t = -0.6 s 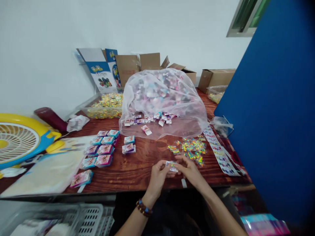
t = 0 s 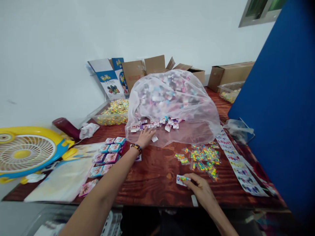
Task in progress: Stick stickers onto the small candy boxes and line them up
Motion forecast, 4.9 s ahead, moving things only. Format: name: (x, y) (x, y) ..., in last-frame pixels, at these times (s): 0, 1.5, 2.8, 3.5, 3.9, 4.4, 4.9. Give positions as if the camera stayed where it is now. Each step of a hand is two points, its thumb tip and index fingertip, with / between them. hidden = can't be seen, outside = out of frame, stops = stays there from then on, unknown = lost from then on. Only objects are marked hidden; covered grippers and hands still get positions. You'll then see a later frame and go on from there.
pink candy box: (153, 137) (170, 187) (171, 198) (176, 198) (176, 210) (177, 218) (177, 216)
folded sticker sheet with candy packet: (183, 180) (176, 178) hidden hidden hidden hidden hidden
left hand: (149, 138)/(155, 133) (170, 188)/(172, 174) (171, 192)/(174, 181) (175, 194)/(174, 182) (176, 201)/(175, 191) (177, 205)/(172, 194) (177, 206)/(173, 193)
right hand: (185, 181)/(182, 179) (178, 176)/(178, 178) (176, 180)/(175, 179) (178, 190)/(176, 185) (180, 193)/(175, 185) (180, 195)/(177, 194) (181, 194)/(176, 197)

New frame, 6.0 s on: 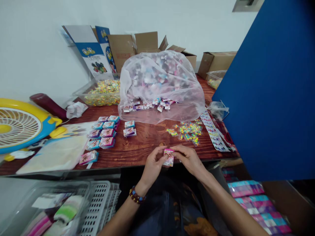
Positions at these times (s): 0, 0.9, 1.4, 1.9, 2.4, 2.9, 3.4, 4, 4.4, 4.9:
pink candy box: (168, 158) (166, 158) (128, 129) stops
white sticker sheet: hidden hidden hidden hidden (214, 135) (215, 129) (177, 142) (173, 147) (175, 147) (175, 150)
left hand: (168, 155)/(167, 148) (167, 158)/(166, 150) (127, 131)/(129, 123) unknown
right hand: (173, 153)/(168, 149) (168, 154)/(166, 154) (172, 151)/(169, 151) (199, 135)/(195, 134) (208, 124)/(206, 122) (223, 117)/(221, 121) (190, 127)/(187, 129) (179, 145)/(173, 142) (180, 140)/(181, 143) (176, 147)/(177, 149)

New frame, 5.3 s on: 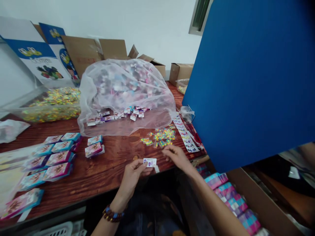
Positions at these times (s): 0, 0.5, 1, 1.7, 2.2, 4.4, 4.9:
white sticker sheet: (150, 163) (141, 162) (138, 162) (142, 155) (150, 146) hidden hidden
clear packet of colorful candy: hidden hidden (152, 141) (144, 155) (149, 147) hidden hidden
left hand: (149, 164)/(149, 164) (140, 163)/(139, 163) (137, 163)/(137, 163) (140, 153)/(143, 154) (145, 142)/(147, 142) (136, 104)/(137, 103) (135, 112)/(137, 108)
right hand: (164, 152)/(165, 155) (163, 152)/(162, 154) (151, 145)/(151, 143) (147, 154)/(149, 156) (152, 147)/(152, 152) unknown

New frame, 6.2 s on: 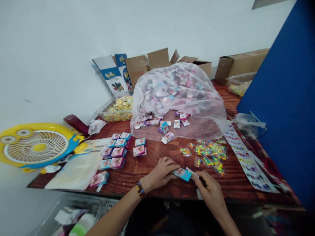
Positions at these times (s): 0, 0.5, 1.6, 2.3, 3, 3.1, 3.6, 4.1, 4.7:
white sticker sheet: (192, 173) (190, 175) (177, 170) (178, 175) hidden hidden hidden hidden hidden
clear packet of colorful candy: (189, 175) (189, 176) (177, 173) (178, 177) hidden hidden hidden hidden hidden
blue candy box: (183, 174) (171, 166) (173, 173) (173, 179) (173, 178) (173, 177) (174, 181) (177, 185) (181, 192)
left hand: (176, 177)/(182, 170) (172, 172)/(169, 161) (169, 181)/(173, 169) (173, 186)/(175, 174) (173, 185)/(174, 172) (173, 183)/(174, 170) (175, 183)/(176, 172) (177, 187)/(176, 176) (181, 193)/(174, 181)
right hand: (196, 176)/(193, 178) (195, 176)/(193, 178) (182, 168)/(181, 172) (179, 173)/(179, 176) (177, 175)/(176, 176) (176, 174)/(174, 176) (178, 176)/(175, 176) (179, 182)/(177, 177) (182, 180)/(180, 181)

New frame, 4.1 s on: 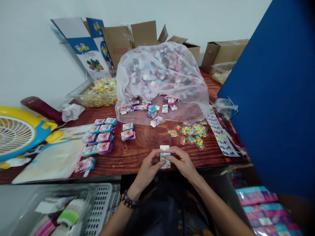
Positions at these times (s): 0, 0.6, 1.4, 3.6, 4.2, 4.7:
blue candy box: (165, 159) (169, 164) (169, 165) (127, 150) stops
white sticker sheet: hidden hidden hidden (221, 132) (176, 151) (177, 156)
left hand: (165, 161)/(165, 153) (169, 164)/(163, 157) (169, 165)/(166, 154) (152, 154)/(152, 147) (171, 141)/(173, 143) (172, 150)/(173, 149)
right hand: (167, 157)/(165, 153) (170, 154)/(168, 156) (171, 159)/(164, 158) (230, 117)/(230, 123) (181, 153)/(177, 155) (178, 155)/(174, 154)

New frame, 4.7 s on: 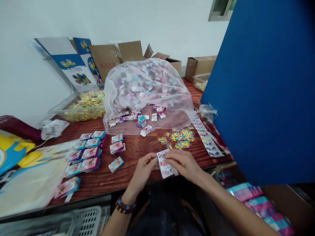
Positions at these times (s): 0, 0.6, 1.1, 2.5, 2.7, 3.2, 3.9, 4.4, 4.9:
white sticker sheet: (166, 163) (168, 161) (162, 164) (158, 162) (159, 160) (169, 159) (167, 158) (168, 157) (157, 159)
clear packet of colorful candy: hidden hidden hidden (160, 165) (159, 161) (169, 161) (167, 160) (168, 158) (156, 161)
purple candy box: (146, 130) (146, 130) (146, 130) (146, 130) (146, 130) (146, 130) (150, 149) (151, 154) (150, 162)
left hand: (160, 158)/(162, 157) (164, 165)/(165, 166) (158, 163)/(160, 163) (159, 162)/(157, 162) (157, 159)/(155, 160) (147, 139)/(147, 138) (146, 146)/(153, 138) (152, 160)/(149, 152) (153, 167)/(150, 159)
right hand: (166, 162)/(163, 162) (167, 152)/(169, 157) (162, 162)/(162, 158) (164, 162)/(164, 164) (163, 159)/(162, 153) (169, 157)/(169, 161) (169, 156)/(169, 161) (170, 156)/(170, 159) (159, 157)/(160, 161)

